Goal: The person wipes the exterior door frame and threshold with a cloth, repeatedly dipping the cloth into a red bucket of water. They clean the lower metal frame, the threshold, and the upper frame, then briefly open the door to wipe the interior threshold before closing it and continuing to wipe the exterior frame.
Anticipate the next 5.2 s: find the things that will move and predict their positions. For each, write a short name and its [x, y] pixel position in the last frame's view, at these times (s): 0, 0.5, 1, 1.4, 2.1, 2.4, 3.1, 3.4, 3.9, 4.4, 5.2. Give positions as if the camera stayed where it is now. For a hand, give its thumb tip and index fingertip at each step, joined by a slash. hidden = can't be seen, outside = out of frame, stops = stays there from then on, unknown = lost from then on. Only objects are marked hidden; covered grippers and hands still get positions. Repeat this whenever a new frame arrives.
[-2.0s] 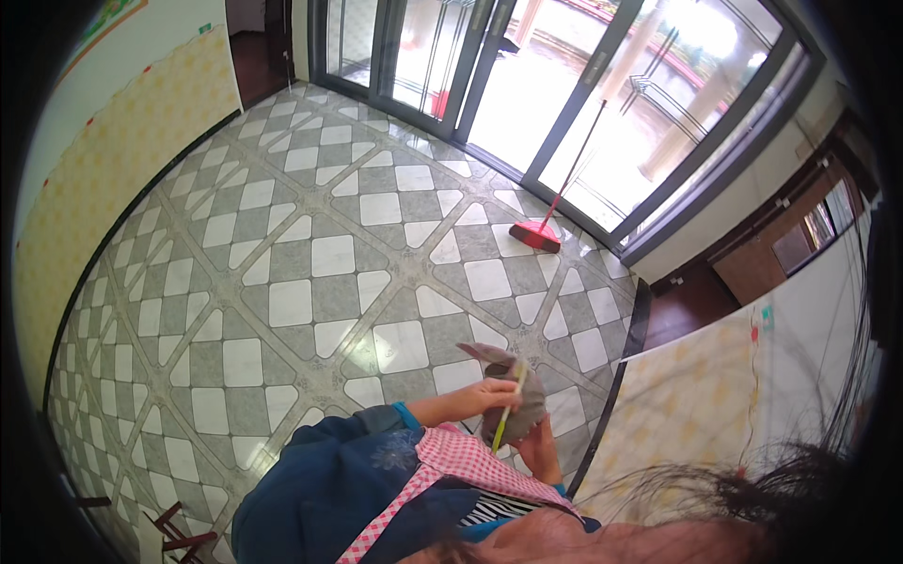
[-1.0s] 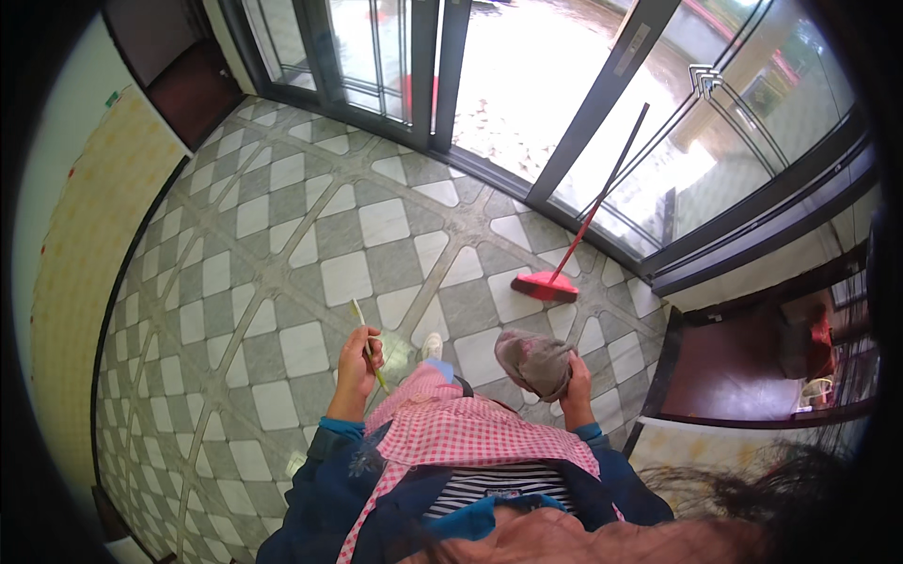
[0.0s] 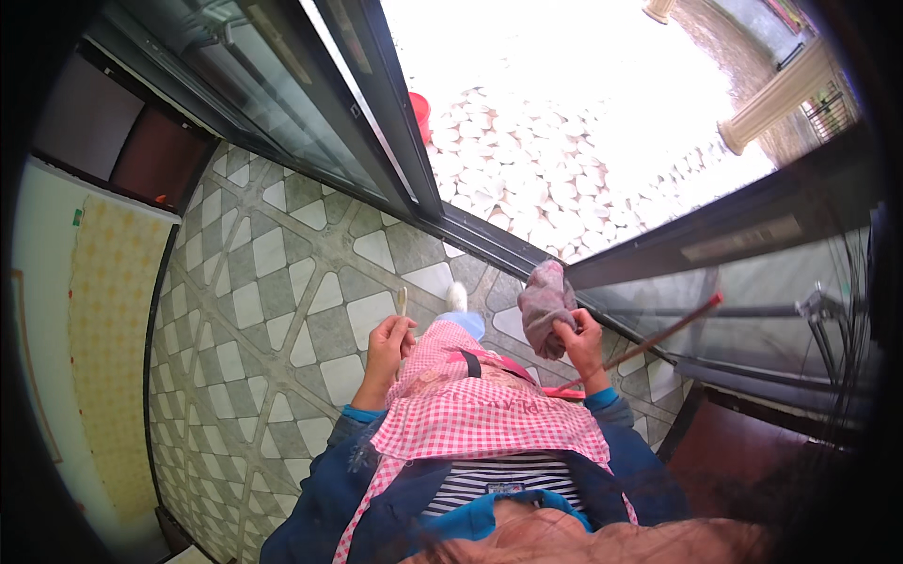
grey-pink cleaning cloth: [546, 307] [564, 230] [594, 160] [582, 134] [460, 99] [416, 93] [406, 127] stops
yellow-green toothbrush: [401, 321] [420, 193] [465, 137] [450, 98] [432, 117] [440, 124] [486, 74] [481, 59] [506, 56] hidden hidden
left hand: [405, 319]/[415, 327] [426, 193]/[422, 198] [467, 136]/[467, 141] [446, 92]/[450, 93] [422, 114]/[427, 114] [439, 120]/[444, 118] [483, 75]/[477, 74] [481, 54]/[475, 61] [527, 68]/[525, 70] [530, 70]/[529, 75] [514, 73]/[513, 73]
right hand: [557, 323]/[563, 323] [579, 172]/[580, 179] [600, 107]/[597, 111] [574, 85]/[577, 90] [444, 52]/[447, 56] [410, 63]/[410, 65] [435, 77]/[437, 85] [486, 66]/[487, 68] [522, 58]/[525, 64] [536, 63]/[536, 70] [529, 72]/[528, 75]

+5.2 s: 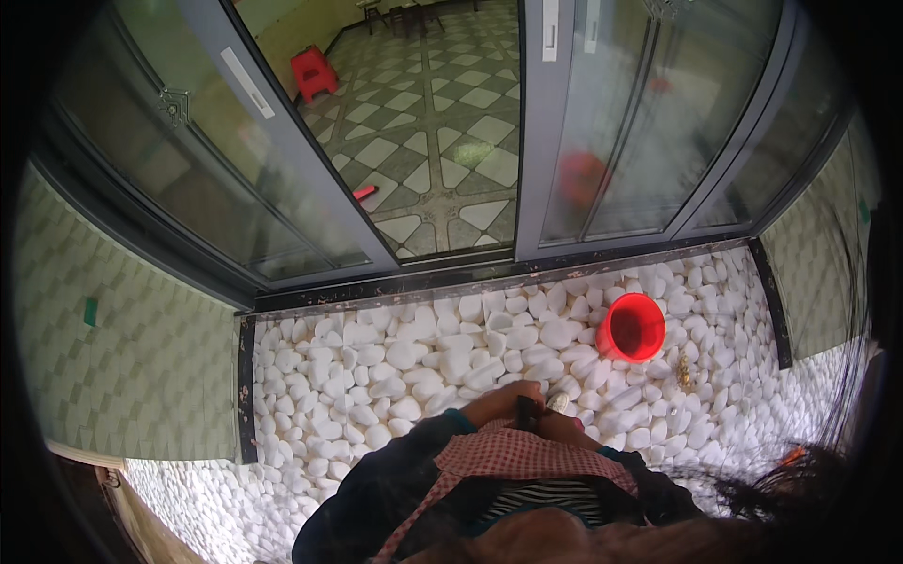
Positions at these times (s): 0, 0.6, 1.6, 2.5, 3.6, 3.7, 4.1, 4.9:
left hand: [538, 400]/[540, 404] [530, 353]/[532, 345] [507, 128]/[494, 123] [533, 138]/[520, 126] [503, 158]/[492, 151] [518, 198]/[513, 194] [602, 346]/[599, 345] [617, 356]/[617, 350]
right hand: [524, 431]/[524, 430] [584, 403]/[585, 405] [629, 350]/[627, 351] [611, 302]/[609, 305] [677, 348]/[676, 352] [679, 355]/[678, 359] [645, 355]/[643, 352] [629, 358]/[627, 356]

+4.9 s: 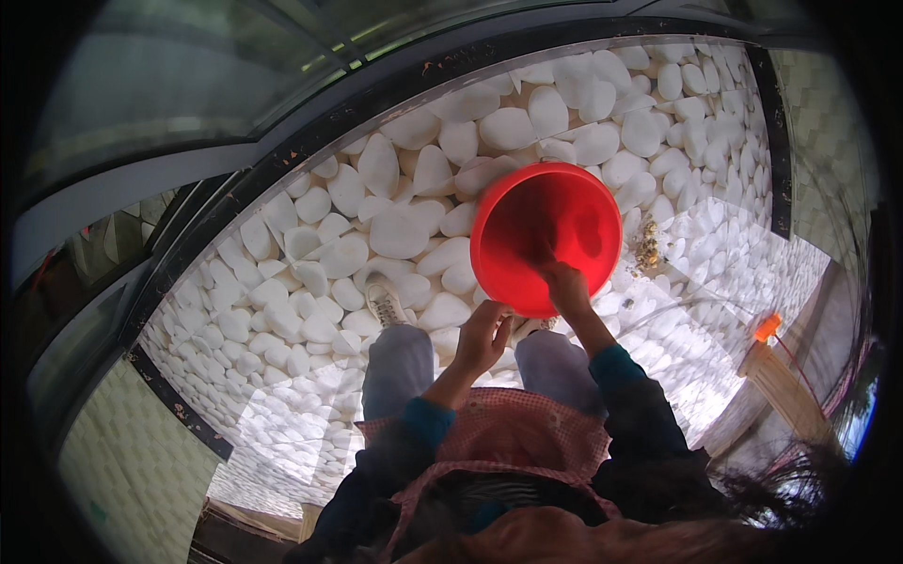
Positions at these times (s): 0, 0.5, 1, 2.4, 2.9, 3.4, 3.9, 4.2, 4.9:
grey-pink cleaning cloth: [536, 247] [634, 328] [535, 257] [518, 256] [542, 277] [555, 273] [559, 284] [556, 271] [557, 259]
left hand: [511, 321]/[509, 309] [568, 292]/[571, 256] [551, 298]/[541, 274] [534, 290]/[527, 274] [532, 260]/[541, 276] [547, 270]/[553, 274] [545, 271]/[564, 273] [548, 268]/[561, 272] [569, 285]/[556, 266]
right hand: [546, 275]/[544, 267] [688, 410]/[682, 394] [583, 252]/[582, 238] [531, 265]/[528, 249] [565, 308]/[560, 305] [594, 254]/[597, 249] [581, 251]/[562, 247] [566, 241]/[557, 235] [565, 233]/[563, 216]

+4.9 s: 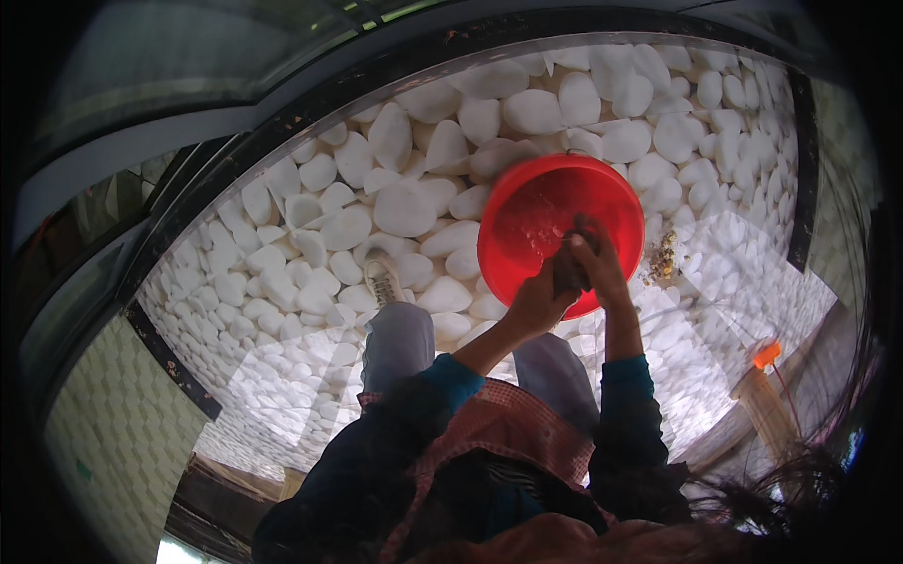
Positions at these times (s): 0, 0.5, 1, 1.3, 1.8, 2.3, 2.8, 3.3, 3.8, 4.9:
grey-pink cleaning cloth: [571, 264] [590, 304] [577, 280] [571, 278] [561, 311] [371, 416] [129, 453] [102, 351] [151, 267] [148, 194]
left hand: [579, 291]/[568, 268] [569, 289]/[598, 317] [595, 315]/[586, 308] [593, 310]/[581, 293] [560, 355]/[535, 315] [346, 448]/[337, 424] [123, 437]/[124, 418] [109, 373]/[116, 339] [151, 294]/[158, 267] [168, 295]/[171, 291]
right hand: [583, 235]/[582, 214] [652, 289]/[625, 259] [562, 264]/[571, 263] [559, 261]/[566, 260] [623, 293]/[618, 275] [390, 385]/[384, 345] [77, 427]/[105, 391] [94, 361]/[96, 329] [155, 269]/[155, 253] [154, 201]/[154, 195]

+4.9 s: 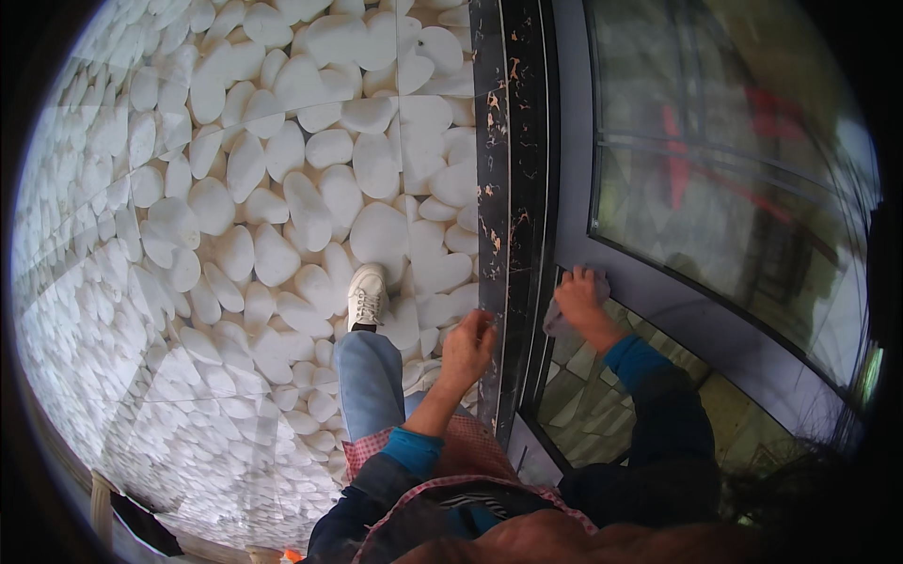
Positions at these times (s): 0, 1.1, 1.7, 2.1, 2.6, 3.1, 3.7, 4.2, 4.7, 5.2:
grey-pink cleaning cloth: [571, 300] [590, 96] [574, 200] [535, 328] [541, 143] [531, 317] [519, 184] [498, 376] [512, 191] [498, 382]
left hand: [491, 328]/[487, 319] [503, 334]/[501, 325] [499, 327]/[496, 318] [500, 336]/[496, 327] [495, 341]/[492, 332] [495, 353]/[492, 345] [492, 358]/[489, 350] [493, 364]/[490, 356] [489, 353]/[486, 344] [491, 345]/[487, 336]
right hand: [561, 290]/[564, 287] [599, 118]/[602, 99] [555, 222]/[571, 222] [547, 314]/[554, 306] [544, 178]/[552, 155] [521, 338]/[538, 323] [512, 234]/[521, 209] [502, 387]/[505, 377] [512, 222]/[515, 195] [502, 382]/[502, 373]

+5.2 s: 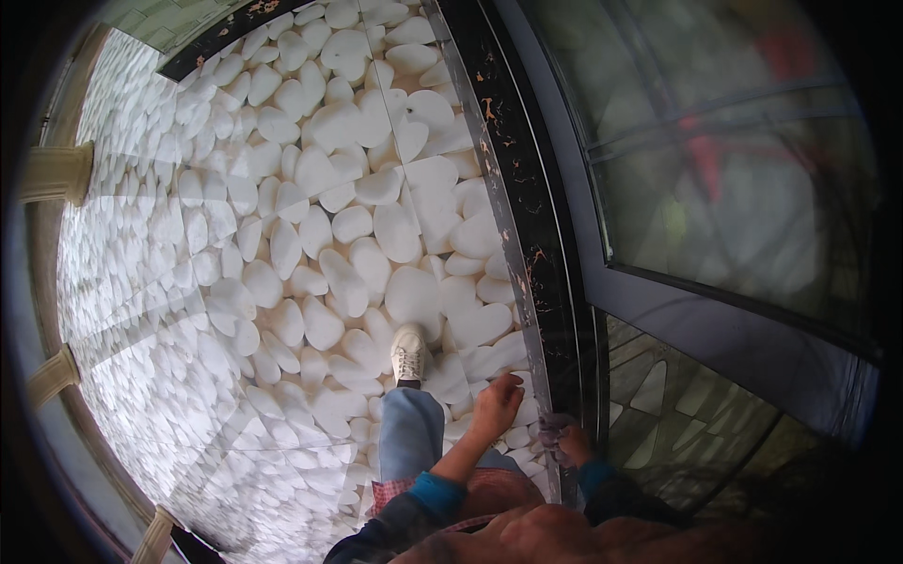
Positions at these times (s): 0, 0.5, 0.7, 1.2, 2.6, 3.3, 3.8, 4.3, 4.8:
grey-pink cleaning cloth: [556, 429] [504, 443] [482, 440] [536, 135] [475, 5] [475, 1] [461, 16] [464, 7] [533, 205]
left hand: [520, 391]/[516, 382] [494, 427]/[504, 421] [472, 403]/[487, 386] [344, 22]/[386, 39] [402, 12]/[410, 17] [396, 11]/[404, 16] [404, 11]/[411, 17] [403, 31]/[409, 36] [401, 90]/[406, 97]
right hand: [560, 428]/[561, 419] [524, 435]/[525, 412] [500, 433]/[500, 377] [588, 90]/[532, 80] outside outside [457, 17]/[472, 13] [459, 26]/[464, 0] [516, 219]/[540, 188]

